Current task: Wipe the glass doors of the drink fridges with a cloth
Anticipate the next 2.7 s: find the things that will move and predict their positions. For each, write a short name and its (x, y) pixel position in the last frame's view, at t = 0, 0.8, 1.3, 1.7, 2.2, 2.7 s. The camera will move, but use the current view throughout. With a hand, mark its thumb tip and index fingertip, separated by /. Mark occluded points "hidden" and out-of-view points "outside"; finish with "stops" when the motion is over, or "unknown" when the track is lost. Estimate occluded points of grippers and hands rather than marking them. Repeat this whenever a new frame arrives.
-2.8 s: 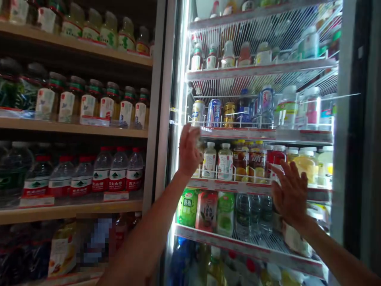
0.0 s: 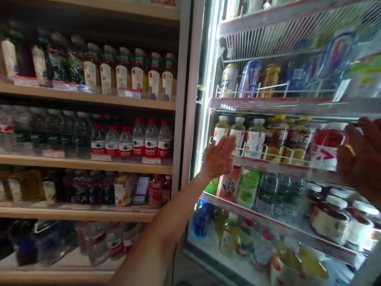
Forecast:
small beige cloth: (221, 153) (215, 154) (238, 153) (281, 130) (327, 138) outside
left hand: (230, 159)/(236, 144) (227, 159)/(230, 144) (238, 154)/(247, 138) (271, 146)/(273, 124) (235, 156)/(232, 139) (235, 157)/(232, 140)

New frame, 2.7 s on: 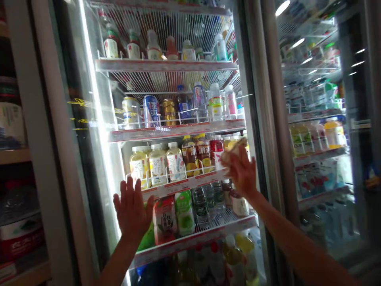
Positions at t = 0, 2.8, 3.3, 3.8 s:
small beige cloth: (233, 153) (257, 189) (210, 210) (252, 198)
left hand: (152, 195)/(138, 180) (172, 236)/(153, 222) (172, 238)/(154, 224) (172, 241)/(157, 227)
right hand: (226, 168)/(224, 156) (240, 210)/(242, 193) (223, 218)/(215, 205) (238, 223)/(235, 207)

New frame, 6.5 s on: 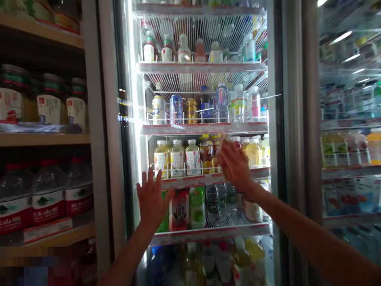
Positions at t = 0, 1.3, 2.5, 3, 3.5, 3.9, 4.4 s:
small beige cloth: (224, 149) (265, 91) (166, 101) (184, 108) (187, 108) (189, 106) (158, 96)
left hand: (172, 187)/(160, 170) (172, 145)/(163, 131) (177, 113)/(179, 96) (176, 118)/(182, 101) (186, 118)/(193, 102) (187, 116)/(196, 103) (174, 112)/(181, 94)
right hand: (234, 157)/(230, 142) (243, 109)/(251, 86) (241, 134)/(243, 119) stops

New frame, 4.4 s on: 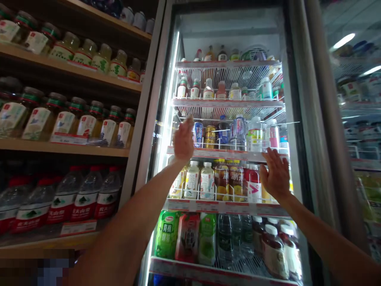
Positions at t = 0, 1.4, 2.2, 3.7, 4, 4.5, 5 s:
small beige cloth: (187, 126) (279, 158) (288, 241) (191, 210) (190, 223) (166, 188) (192, 224)
left hand: (197, 138)/(205, 125) (270, 166)/(287, 159) (272, 235)/(295, 236) (185, 219)/(199, 213) (183, 224)/(198, 220) (171, 214)/(179, 203) (182, 228)/(196, 226)
right hand: (263, 165)/(263, 152) (321, 191)/(325, 171) (315, 217)/(315, 197) (233, 235)/(225, 216) (232, 241)/(223, 222) (232, 243)/(223, 224) (228, 246)/(219, 229)

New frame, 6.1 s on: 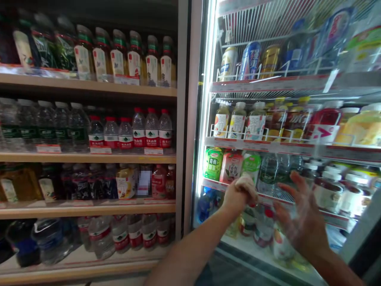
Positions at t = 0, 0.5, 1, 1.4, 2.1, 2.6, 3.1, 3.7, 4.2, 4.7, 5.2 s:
small beige cloth: (247, 189) (369, 161) outside outside outside (310, 147) (280, 155) (239, 153) (219, 141) (202, 162) (239, 171)
left hand: (259, 196)/(255, 186) (246, 171)/(236, 153) (234, 169)/(226, 153) (235, 171)/(227, 154) (234, 173)/(228, 157) (232, 174)/(228, 159) (227, 174)/(228, 159) (214, 169)/(212, 154) (201, 167)/(198, 152) (192, 175)/(189, 160) unknown
right hand: (265, 202)/(263, 186) (353, 165)/(372, 145) (369, 153)/(366, 132) outside (353, 182)/(358, 161) (305, 166)/(299, 147) (280, 159)/(272, 148) (245, 158)/(233, 147) (222, 152)/(210, 144) (204, 172)/(196, 164) (244, 180)/(232, 170)

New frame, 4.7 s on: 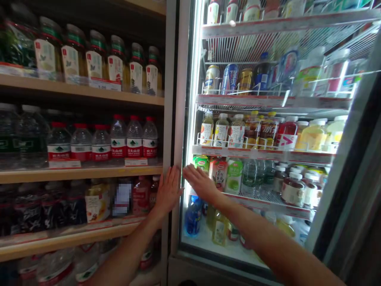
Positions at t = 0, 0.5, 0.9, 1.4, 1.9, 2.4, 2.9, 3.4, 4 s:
small beige cloth: (190, 172) (226, 179) (251, 171) (329, 181) (316, 183) (279, 185) (317, 172) (318, 156) (284, 151)
right hand: (193, 183)/(184, 175) (231, 188)/(220, 179) (252, 185)/(243, 173) (304, 187)/(319, 173) (307, 195)/(322, 181) (288, 196)/(285, 184) (305, 181)/(309, 164) (299, 170)/(311, 153) (277, 163)/(275, 147)

